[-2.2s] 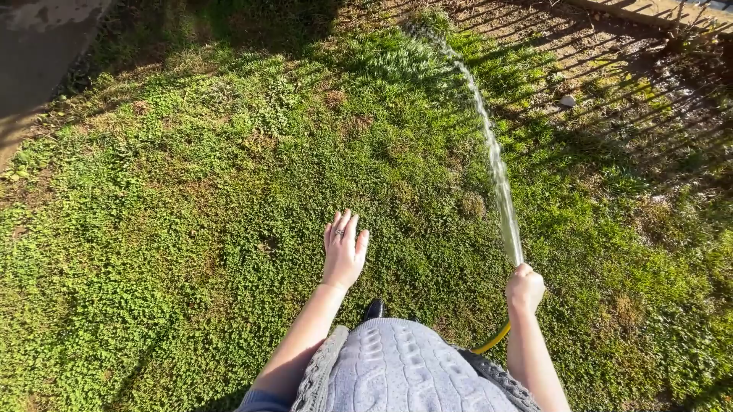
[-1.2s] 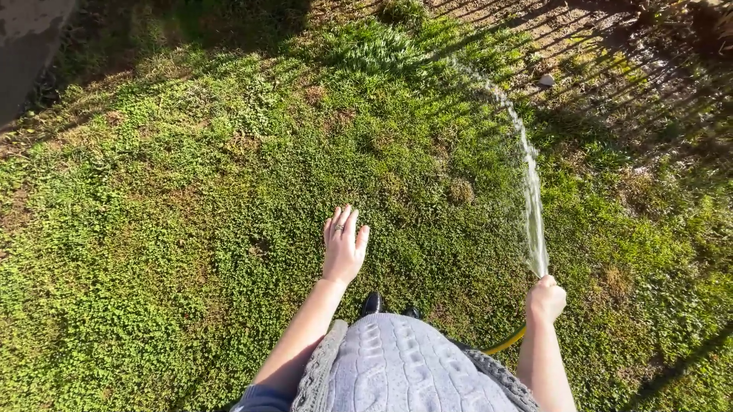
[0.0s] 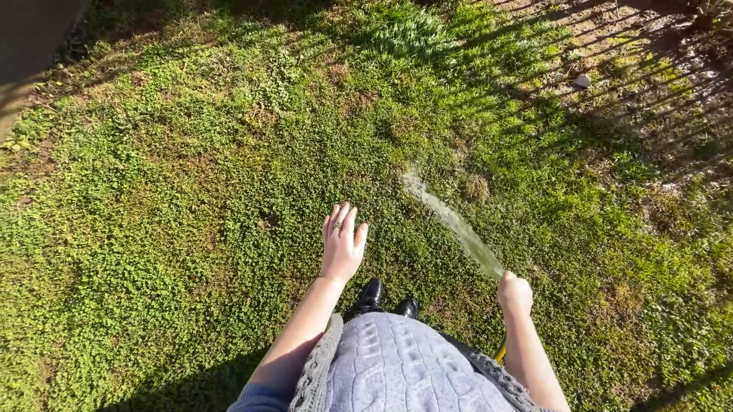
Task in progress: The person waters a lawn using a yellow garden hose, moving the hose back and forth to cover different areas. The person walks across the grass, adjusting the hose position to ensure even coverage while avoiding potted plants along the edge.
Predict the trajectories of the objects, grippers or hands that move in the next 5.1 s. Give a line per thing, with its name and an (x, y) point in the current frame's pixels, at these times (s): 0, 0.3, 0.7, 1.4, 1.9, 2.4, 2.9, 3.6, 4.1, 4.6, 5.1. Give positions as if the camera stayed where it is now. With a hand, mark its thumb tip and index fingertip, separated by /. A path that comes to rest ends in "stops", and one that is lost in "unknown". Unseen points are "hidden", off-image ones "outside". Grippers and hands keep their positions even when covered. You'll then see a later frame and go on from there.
yellow garden hose: (502, 353) (505, 341) (494, 326) (440, 308) (433, 345) (428, 375) outside outside outside outside outside
left hand: (367, 222)/(357, 210) (356, 236)/(347, 224) (352, 238)/(341, 227) (274, 241)/(268, 231) (281, 241)/(279, 229) (319, 260)/(319, 244) (338, 295)/(338, 272) (353, 304)/(352, 281) (359, 303)/(360, 279) (356, 301)/(357, 276) (350, 298)/(350, 274)
right hand: (508, 285)/(508, 284) (506, 266)/(499, 279) (484, 246)/(480, 262) (423, 224)/(424, 240) (451, 265)/(442, 284) (479, 343)/(463, 354) (478, 411)/outside outside outside outside outside

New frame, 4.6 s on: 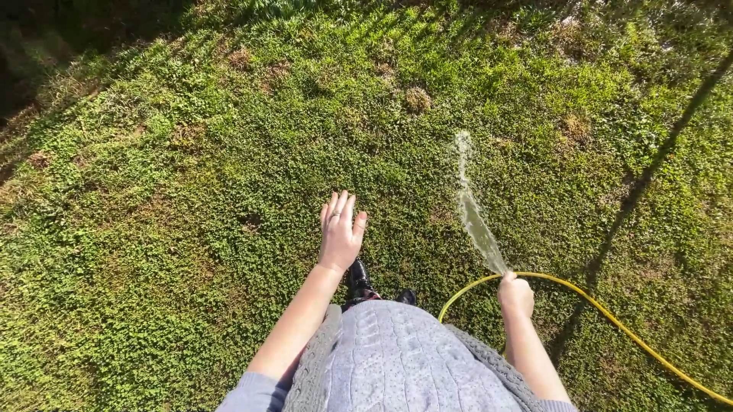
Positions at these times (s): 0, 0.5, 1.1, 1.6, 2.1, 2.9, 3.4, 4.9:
yellow garden hose: (550, 278) (549, 280) (544, 279) (532, 279) (521, 278) (527, 286) (514, 278) (539, 277)
left hand: (366, 212)/(355, 197) (359, 212)/(349, 198) (348, 213)/(338, 201) (339, 215)/(329, 203) (320, 224)/(311, 213) (290, 240)/(281, 231) (301, 233)/(291, 225) (416, 215)/(406, 198)
right hand: (508, 277)/(504, 292) (502, 271)/(496, 287) (495, 253)/(492, 267) (479, 244)/(471, 262) (453, 240)/(452, 257) (410, 228)/(418, 246) (475, 233)/(470, 249) (568, 328)/(553, 337)

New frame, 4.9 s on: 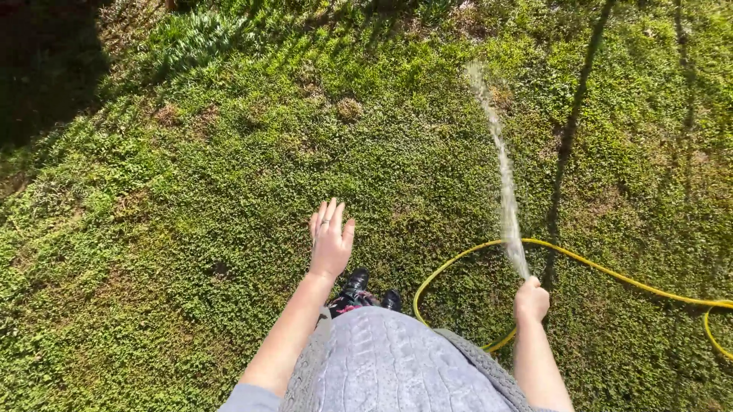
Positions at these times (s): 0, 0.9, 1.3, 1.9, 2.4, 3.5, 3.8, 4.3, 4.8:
yellow garden hose: (495, 243) (501, 239) (518, 235) (543, 221) (440, 296) (334, 269) (352, 305) (320, 363) (273, 401)
left hand: (355, 218)/(345, 205) (365, 193)/(358, 180) (389, 189)/(385, 175) (443, 320)/(426, 311) (427, 254)/(427, 252) (259, 108)/(252, 104) (345, 201)/(345, 195) (332, 319)/(353, 309) outside
right hand: (532, 281)/(524, 294) (532, 325)/(533, 332) (545, 363)/(526, 363) (594, 265)/(552, 263) outside (439, 351)/(427, 340) outside outside outside

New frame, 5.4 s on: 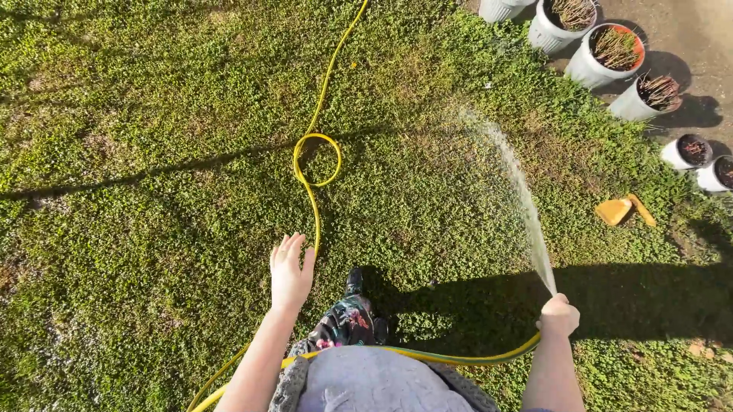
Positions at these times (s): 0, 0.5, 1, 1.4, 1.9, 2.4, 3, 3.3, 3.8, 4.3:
yellow garden hose: (395, 351) (400, 303) (431, 268) (482, 229) (505, 203) (478, 180) (449, 177) (435, 175) (428, 160) (442, 101)
left hand: (312, 247)/(304, 237) (337, 167)/(327, 152) (362, 143)/(352, 129) (410, 108)/(395, 96) (409, 107)/(392, 96) (374, 110)/(354, 107) (328, 136)/(307, 136) (304, 146)/(284, 147) (293, 132)/(274, 133) (308, 47)/(289, 51)
right hand: (559, 298)/(552, 310) (554, 246)/(548, 261) (543, 188)/(532, 206) (555, 142)/(547, 163) (527, 115)/(523, 133) (480, 90)/(481, 106) (448, 81)/(451, 95) (421, 80)/(424, 94) (425, 63)/(428, 79) (442, 21)/(439, 34)

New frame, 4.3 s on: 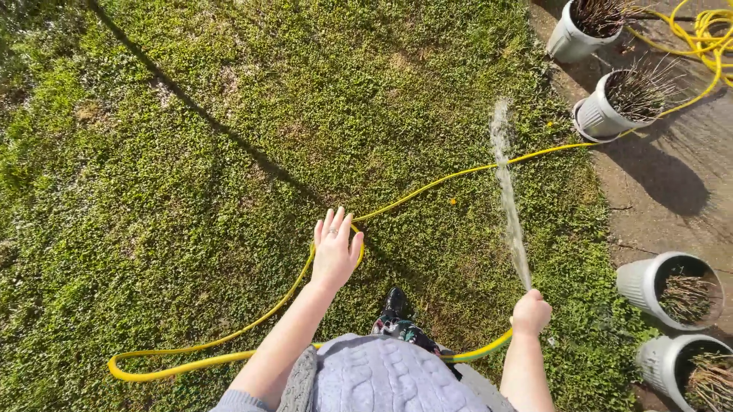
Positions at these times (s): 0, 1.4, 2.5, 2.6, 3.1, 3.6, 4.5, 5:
yellow garden hose: (460, 357) (495, 242) (522, 183) (525, 174) (531, 156) (533, 130) (538, 139) (559, 135)
left hand: (362, 234)/(351, 214) (467, 96)/(459, 84) (539, 44)/(528, 32) (541, 42)/(529, 34) (536, 31)/(525, 25) outside (547, 3)/outside outside
right hand: (537, 295)/(523, 300) (591, 191)/(576, 204) (615, 155)/(615, 163) (616, 147)/(616, 150) (624, 132)/(623, 133) (629, 108)/(617, 109) (628, 114)/(612, 114) (631, 88)/(611, 103)

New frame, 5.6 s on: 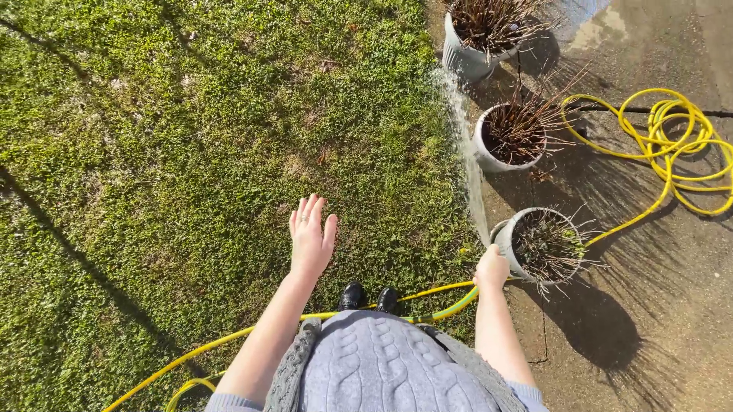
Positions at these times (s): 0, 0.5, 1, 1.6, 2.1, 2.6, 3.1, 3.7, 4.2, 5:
yellow garden hose: (418, 319) (406, 313) (421, 317) (399, 306) (396, 299) (409, 312) (408, 313) (408, 314) (346, 334) (340, 335)
left hand: (334, 215)/(322, 200) (320, 221)/(309, 207) (314, 223)/(302, 210) (309, 224)/(296, 210) (305, 224)/(293, 211) (307, 222)/(294, 209) (298, 224)/(284, 211) (276, 238)/(264, 226) (296, 273)/(281, 262) (273, 303)/(255, 294)
right hand: (495, 250)/(484, 261) (485, 238)/(473, 248) (485, 243)/(474, 253) (485, 227)/(473, 236) (484, 222)/(473, 230) (484, 240)/(471, 249) (475, 232)/(456, 249) (450, 235)/(441, 250) (458, 240)/(453, 254) (439, 229)/(433, 241)

